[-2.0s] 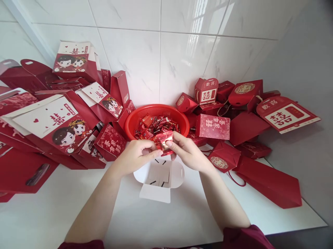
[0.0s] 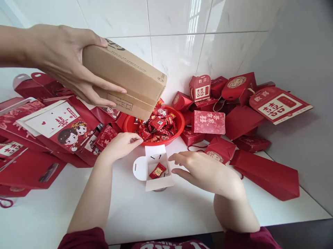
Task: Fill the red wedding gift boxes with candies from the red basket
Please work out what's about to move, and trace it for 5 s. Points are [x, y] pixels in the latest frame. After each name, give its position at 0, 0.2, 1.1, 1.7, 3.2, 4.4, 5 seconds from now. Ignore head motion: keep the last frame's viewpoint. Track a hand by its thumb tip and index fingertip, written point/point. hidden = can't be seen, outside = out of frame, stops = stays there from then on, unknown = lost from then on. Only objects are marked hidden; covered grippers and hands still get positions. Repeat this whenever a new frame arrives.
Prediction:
red candy packet with yellow lettering: hidden hidden hidden [149, 125] [157, 133] stops
left hand: [143, 140]/[144, 142] [143, 139]/[142, 143] [157, 129]/[154, 124] [142, 123]/[146, 121] [143, 128]/[140, 127] [154, 134]/[159, 134] [144, 128]/[148, 130]
right hand: [175, 169]/[171, 165] [178, 168]/[174, 161] [179, 162]/[176, 156] [172, 150]/[171, 145] [179, 143]/[176, 140] [161, 140]/[163, 148] [164, 139]/[166, 148]

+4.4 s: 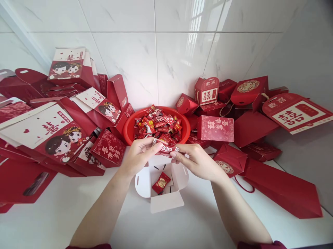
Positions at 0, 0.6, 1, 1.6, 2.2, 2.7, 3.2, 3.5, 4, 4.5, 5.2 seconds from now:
long red candy with white dotted label: [166, 148] [167, 145] [168, 194] [168, 194] [168, 194] [168, 194] [168, 194] [168, 194] [168, 194] [168, 194] hidden
red candy with round white label: hidden hidden hidden hidden hidden hidden hidden [151, 131] [162, 151] [162, 188] [162, 188]
left hand: [164, 145]/[168, 145] [151, 137]/[154, 139] [140, 132]/[143, 133] [152, 147]/[153, 136] [154, 136]/[151, 135] [149, 138]/[151, 135] [147, 144]/[156, 138] [149, 140]/[153, 138] [166, 157]/[168, 137] [154, 159]/[158, 147] [148, 202]/[155, 171]
right hand: [172, 153]/[173, 162] [175, 152]/[177, 162] [177, 181]/[177, 185] [173, 189]/[171, 185] [174, 184]/[174, 182] [176, 179]/[172, 175] [175, 178]/[172, 174] [176, 177]/[174, 174] [168, 154]/[170, 152] [174, 165]/[169, 167] [195, 191]/[185, 156]

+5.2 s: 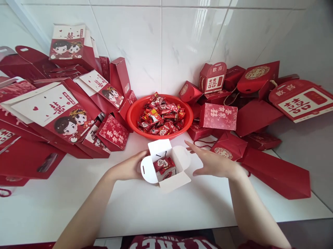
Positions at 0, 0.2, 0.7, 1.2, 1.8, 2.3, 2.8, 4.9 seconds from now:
red gift box with beige rope handle: [165, 167] [166, 165] [169, 171] [167, 172] [161, 171] [162, 176] [142, 175] outside
left hand: [150, 179]/[157, 154] [153, 183]/[160, 154] [163, 179]/[167, 157] [162, 169]/[164, 162] [158, 159]/[164, 150] [165, 170]/[169, 154] [153, 177]/[149, 160] outside
right hand: [193, 171]/[186, 141] [189, 182]/[184, 143] [177, 164]/[182, 140] [177, 169]/[167, 162] [161, 184]/[160, 169] [169, 175]/[164, 165] [175, 173]/[169, 169] [174, 171]/[168, 170]

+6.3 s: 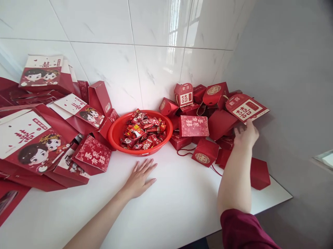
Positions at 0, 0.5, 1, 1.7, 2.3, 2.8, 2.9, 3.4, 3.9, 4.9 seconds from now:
red gift box with double-happiness panel and red cord: hidden hidden hidden [148, 177] [147, 181] [144, 199] [144, 199] [145, 187] [152, 188] [152, 187]

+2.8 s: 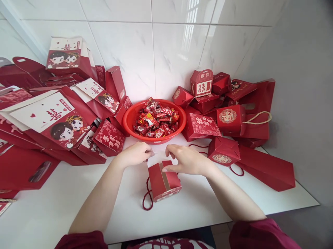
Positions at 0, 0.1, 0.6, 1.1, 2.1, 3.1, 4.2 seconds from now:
red gift box with double-happiness panel and red cord: [164, 179] [164, 179] [164, 168] [168, 172] [168, 171] [163, 165] [164, 160]
left hand: [154, 153]/[148, 160] [155, 152]/[150, 159] [153, 148]/[142, 156] [163, 155]/[151, 164] [157, 178]/[159, 174] [152, 170]/[159, 156] [156, 174]/[160, 150]
right hand: [165, 169]/[168, 159] [163, 177]/[164, 167] [174, 157]/[183, 159] [173, 158]/[179, 162] [172, 154]/[180, 160] [172, 169]/[170, 173] [166, 127]/[166, 130]

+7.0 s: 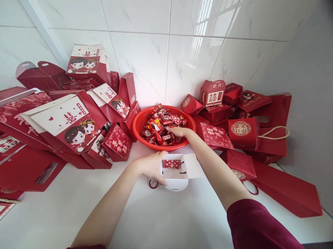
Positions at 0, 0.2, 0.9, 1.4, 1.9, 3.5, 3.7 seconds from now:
red candy packet with white lettering: hidden [167, 136] [174, 152] [173, 171] stops
right hand: [164, 127]/[167, 135] [166, 140]/[167, 137] [176, 138]/[176, 146] [173, 144]/[173, 145] [163, 140]/[166, 144] [167, 147]/[164, 146] [167, 146]/[167, 147]

